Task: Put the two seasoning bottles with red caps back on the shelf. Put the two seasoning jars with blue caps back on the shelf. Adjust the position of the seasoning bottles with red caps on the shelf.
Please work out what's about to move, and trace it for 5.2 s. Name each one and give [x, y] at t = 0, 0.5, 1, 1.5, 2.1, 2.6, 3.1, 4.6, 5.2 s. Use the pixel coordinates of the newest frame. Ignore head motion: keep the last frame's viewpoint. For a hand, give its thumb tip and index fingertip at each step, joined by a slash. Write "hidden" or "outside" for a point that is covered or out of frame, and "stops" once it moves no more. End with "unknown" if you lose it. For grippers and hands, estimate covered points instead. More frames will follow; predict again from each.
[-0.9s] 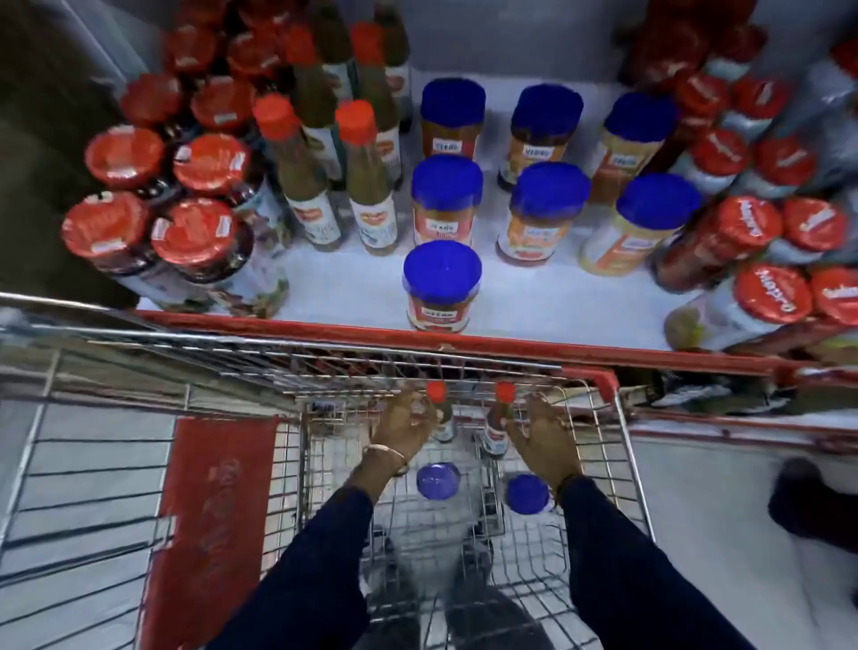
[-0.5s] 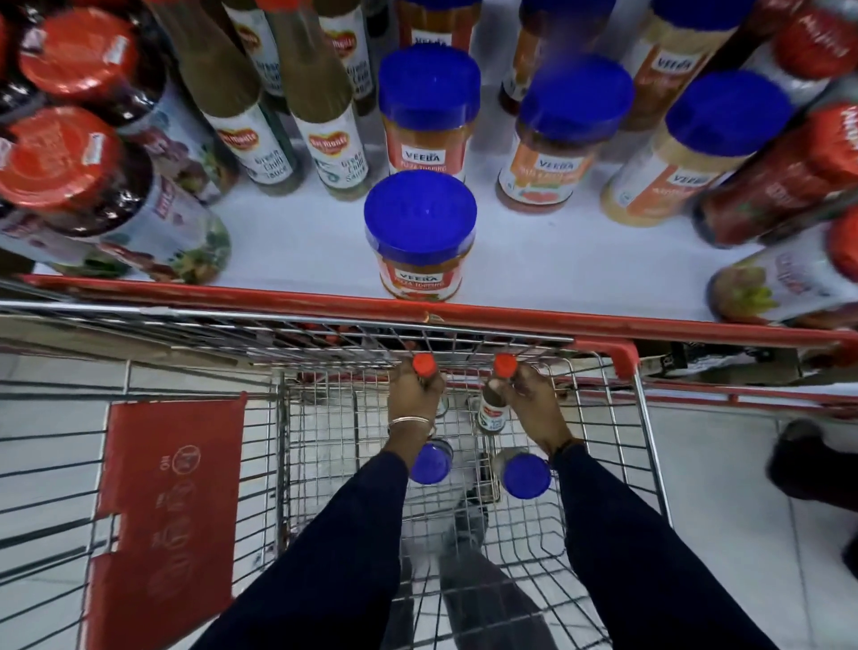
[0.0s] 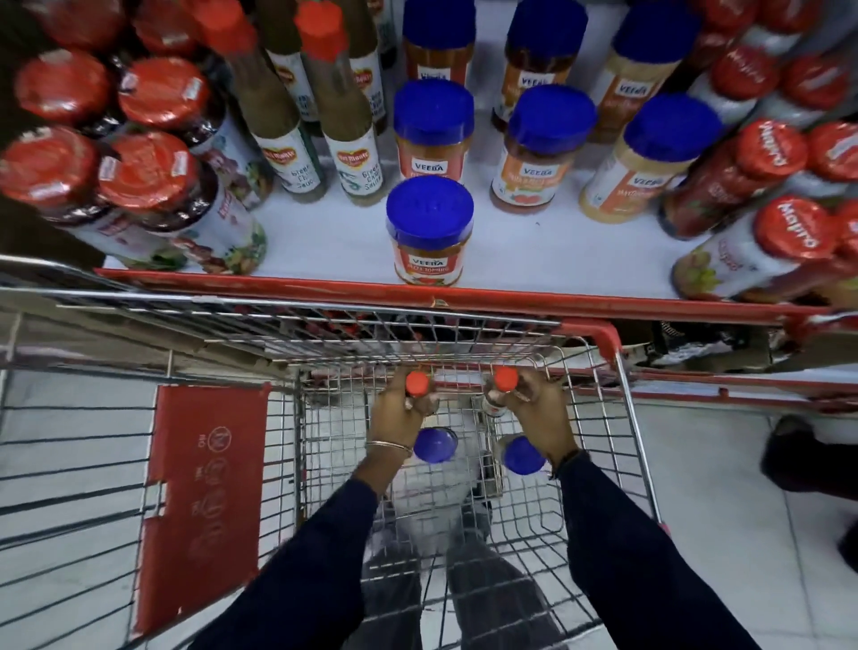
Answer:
red-capped green sauce bottle: [421, 397] [328, 397] [204, 214] [260, 212] stops
red-capped green sauce bottle: [500, 393] [431, 402] [299, 202] [326, 210] [336, 211] stops
blue-capped jar with green label: [436, 444] [436, 444] [436, 444] [436, 444] [436, 444] [436, 444] [443, 446] [553, 245] [546, 239]
blue-capped jar with orange label: [520, 453] [520, 453] [520, 453] [520, 453] [520, 453] [520, 453] [513, 453] [642, 243] [640, 245]
left hand: [427, 394]/[419, 376] [345, 394]/[318, 366] [218, 197]/[174, 145] [272, 197]/[237, 142] [253, 338]/[231, 292] [442, 457]/[426, 401] [428, 460]/[443, 428] [564, 260]/[589, 181] [548, 253]/[563, 185]
right hand: [490, 397]/[494, 383] [412, 387]/[431, 356] [247, 154]/[295, 127] [279, 174]/[326, 162] [365, 303]/[404, 247] [505, 471]/[517, 413] [529, 475]/[513, 434] [653, 261]/[656, 192] [649, 259]/[672, 155]

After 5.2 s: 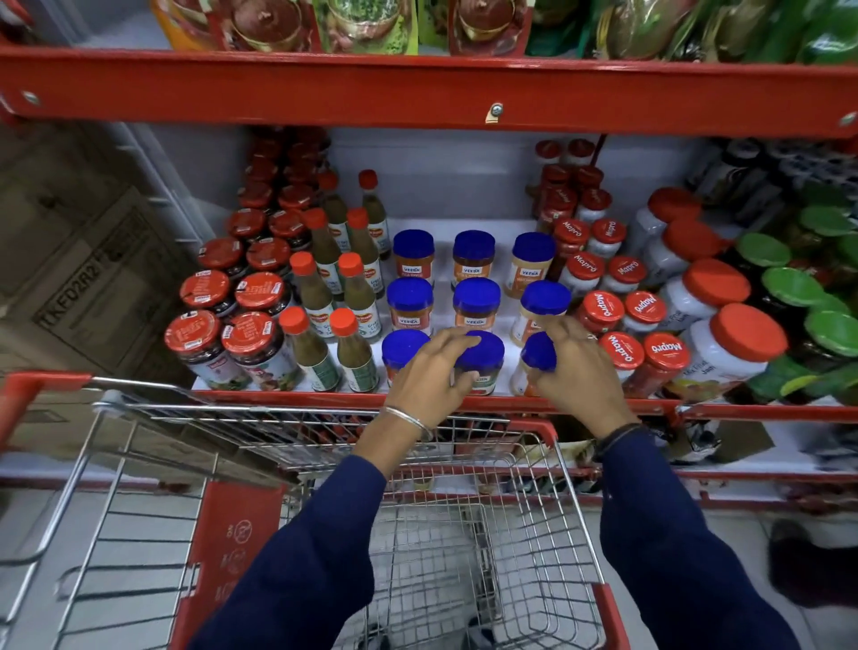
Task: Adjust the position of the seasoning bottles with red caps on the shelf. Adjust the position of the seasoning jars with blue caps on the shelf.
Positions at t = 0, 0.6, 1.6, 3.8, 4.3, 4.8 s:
left hand: [472, 370]/[476, 334] [307, 339]/[273, 291] [310, 340]/[291, 317] [478, 418]/[466, 388] [570, 407]/[522, 366] [541, 413]/[523, 375]
right hand: [533, 371]/[535, 316] [323, 345]/[351, 316] [330, 342]/[336, 323] [561, 405]/[541, 391] [603, 366]/[568, 356] [596, 373]/[562, 356]

